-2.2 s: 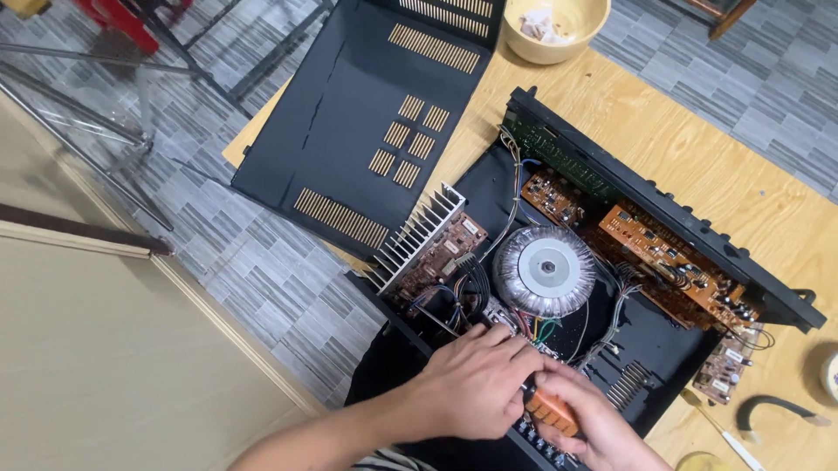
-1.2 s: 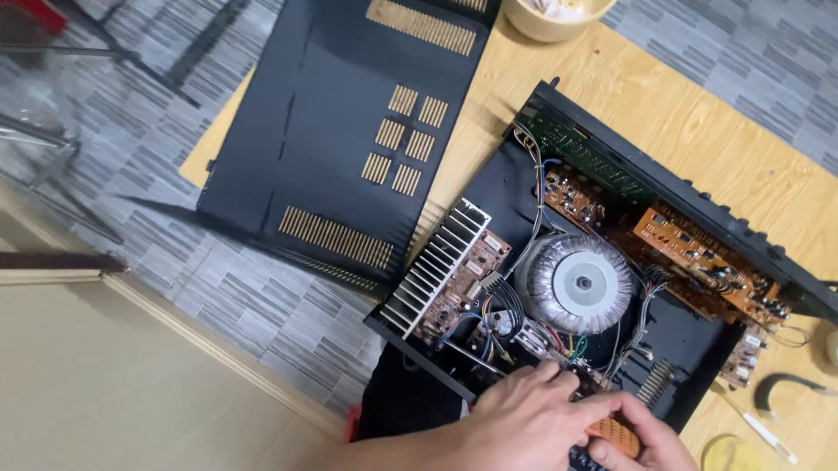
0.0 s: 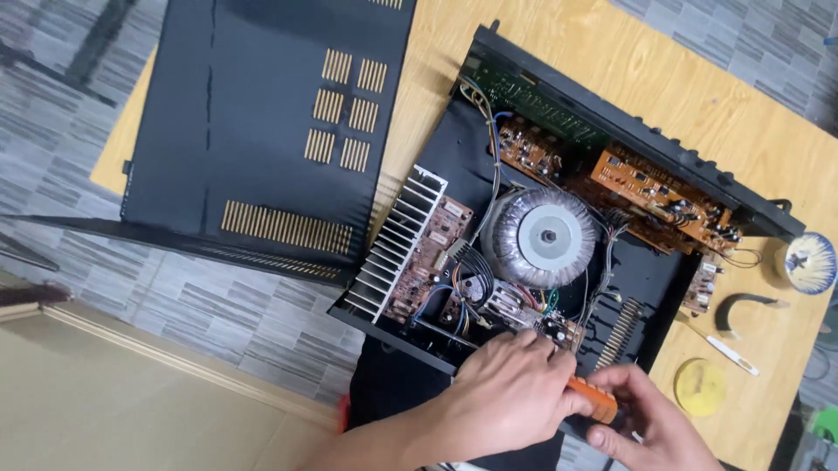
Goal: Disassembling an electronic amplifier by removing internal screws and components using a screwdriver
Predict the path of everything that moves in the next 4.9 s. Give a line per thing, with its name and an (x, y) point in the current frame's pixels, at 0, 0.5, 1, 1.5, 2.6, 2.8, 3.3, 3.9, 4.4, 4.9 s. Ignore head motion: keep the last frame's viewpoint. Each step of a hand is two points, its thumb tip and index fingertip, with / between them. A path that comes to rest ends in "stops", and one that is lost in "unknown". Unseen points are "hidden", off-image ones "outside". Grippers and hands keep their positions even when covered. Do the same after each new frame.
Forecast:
orange-handled screwdriver: (550, 386) (553, 365) (550, 358) (550, 356) (545, 351) (548, 351) (546, 358) (546, 357) (547, 346) (548, 346)
left hand: (587, 397)/(572, 342) (572, 385)/(571, 348) (573, 381)/(561, 340) (578, 381)/(574, 354) (551, 375)/(568, 342) (549, 375)/(566, 342) (551, 378)/(566, 350) (547, 381)/(577, 348) (557, 373)/(568, 340) (569, 366)/(570, 324)
right hand: (589, 434)/(589, 391) (602, 385)/(583, 375) (592, 343)/(581, 389) (587, 329)/(592, 392) (596, 357)/(580, 370) (597, 366)/(568, 359) (595, 345)/(589, 390) (588, 356)/(552, 356) (578, 378)/(572, 342) (574, 378)/(591, 334)

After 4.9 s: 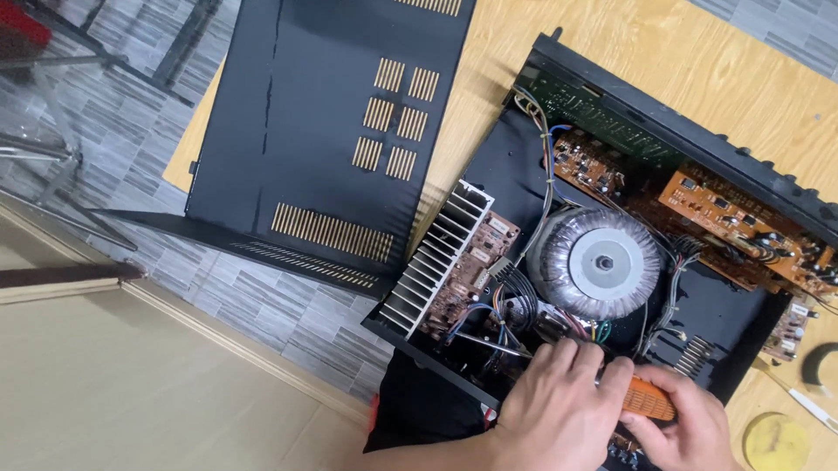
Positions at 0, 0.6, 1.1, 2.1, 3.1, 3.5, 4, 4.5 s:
orange-handled screwdriver: (592, 379) (592, 379) (584, 388) (581, 401) (584, 400) (582, 409) (582, 404) (584, 394)
left hand: (615, 407)/(619, 360) (617, 413)/(618, 359) (502, 380)/(502, 369) (497, 363)/(485, 364) (509, 374)/(499, 374) (509, 380)/(503, 376) (507, 380)/(496, 370) (511, 374)/(502, 370)
right hand: (620, 417)/(643, 370) (620, 403)/(640, 369) (615, 423)/(617, 373) (601, 438)/(607, 402) (604, 443)/(609, 383) (600, 449)/(616, 413) (602, 450)/(622, 413) (604, 433)/(621, 400)

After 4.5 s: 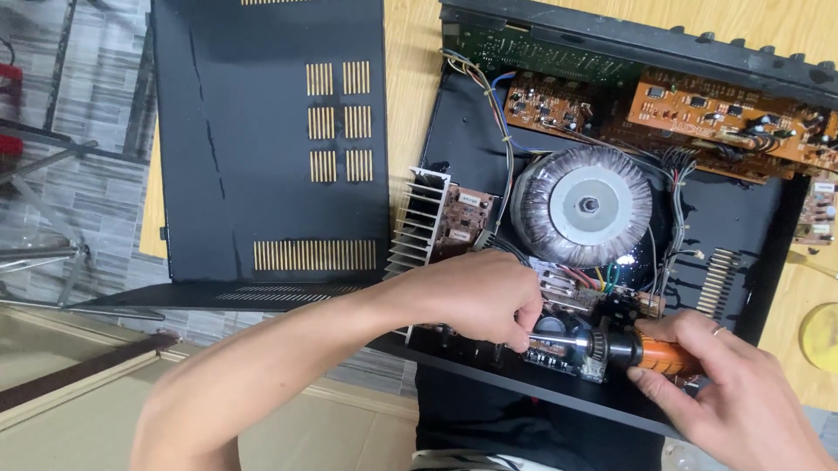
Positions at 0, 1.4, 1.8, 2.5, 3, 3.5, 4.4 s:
orange-handled screwdriver: (605, 347) (615, 348) (626, 354) (604, 344) (609, 347) (606, 346) (598, 329)
left hand: (521, 349)/(511, 347) (436, 277)/(432, 310) (429, 288)/(434, 310) (438, 298)/(438, 320) (444, 304)/(442, 333) (446, 305)/(443, 320) (454, 293)/(443, 302)
right hand: (640, 378)/(649, 340) (657, 380)/(663, 342) (669, 385)/(675, 349) (645, 379)/(652, 342) (651, 382)/(663, 350) (650, 382)/(656, 347) (633, 364)/(650, 338)

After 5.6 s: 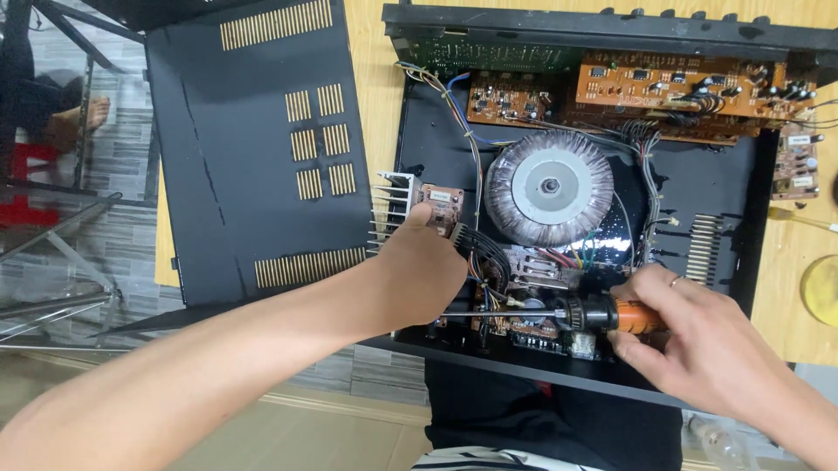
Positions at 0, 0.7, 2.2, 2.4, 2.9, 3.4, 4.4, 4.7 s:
orange-handled screwdriver: (580, 314) (575, 290) (575, 286) (575, 288) (579, 304) (582, 351) (582, 347) (572, 349)
left hand: (428, 279)/(428, 296) (418, 289)/(419, 301) (376, 348)/(407, 293) (373, 356)/(400, 311) (376, 353)/(403, 311) (383, 355)/(405, 311) (396, 351)/(406, 308) (395, 352)/(406, 307)
right hand: (619, 339)/(630, 307) (606, 308)/(608, 286) (620, 294)/(603, 264) (617, 296)/(599, 266) (618, 295)/(605, 307) (616, 351)/(602, 326) (627, 334)/(607, 327) (616, 376)/(611, 357)

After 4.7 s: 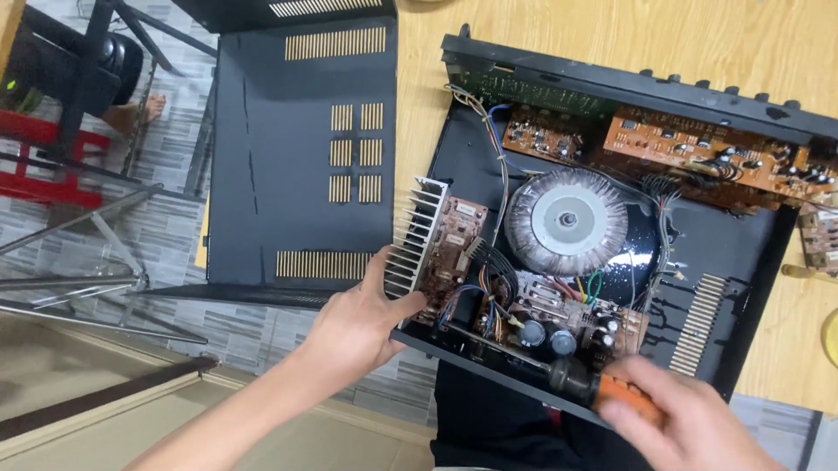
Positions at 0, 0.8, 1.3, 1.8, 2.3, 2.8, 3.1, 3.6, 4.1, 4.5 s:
orange-handled screwdriver: (563, 375) (577, 355) (576, 337) (574, 344) (572, 359) (573, 359) (572, 365) (571, 372) (576, 351) (571, 352)
right hand: (600, 407)/(599, 391) (620, 380)/(620, 371) (614, 362)/(615, 339) (614, 394)/(618, 339) (611, 420)/(616, 350) (609, 420)/(619, 357) (620, 346)/(654, 401) (614, 361)/(610, 417) (618, 384)/(606, 340) (614, 345)/(583, 354)

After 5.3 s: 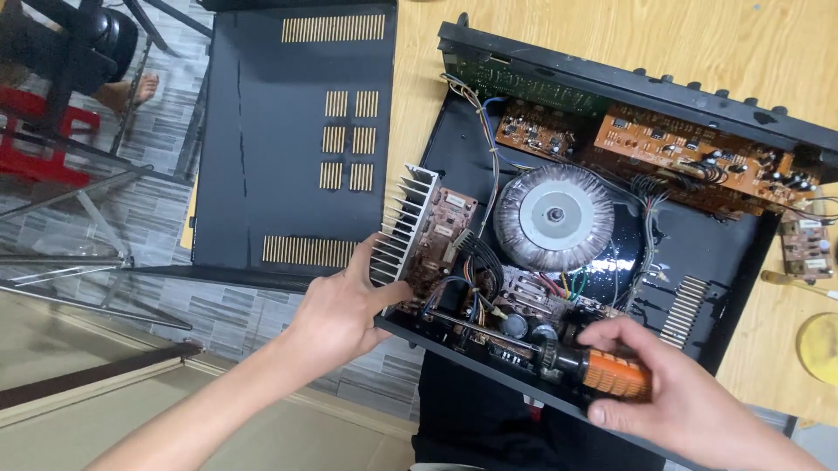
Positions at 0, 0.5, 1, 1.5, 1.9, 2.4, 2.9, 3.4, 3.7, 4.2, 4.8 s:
right hand: (589, 406)/(581, 347) (590, 353)/(559, 356) (599, 341)/(571, 358) (600, 359)/(595, 383) (602, 357)/(581, 379) (605, 359)/(616, 410) (605, 401)/(586, 349) (597, 397)/(599, 346) (602, 376)/(574, 351) (596, 415)/(588, 354) (600, 357)/(583, 359)

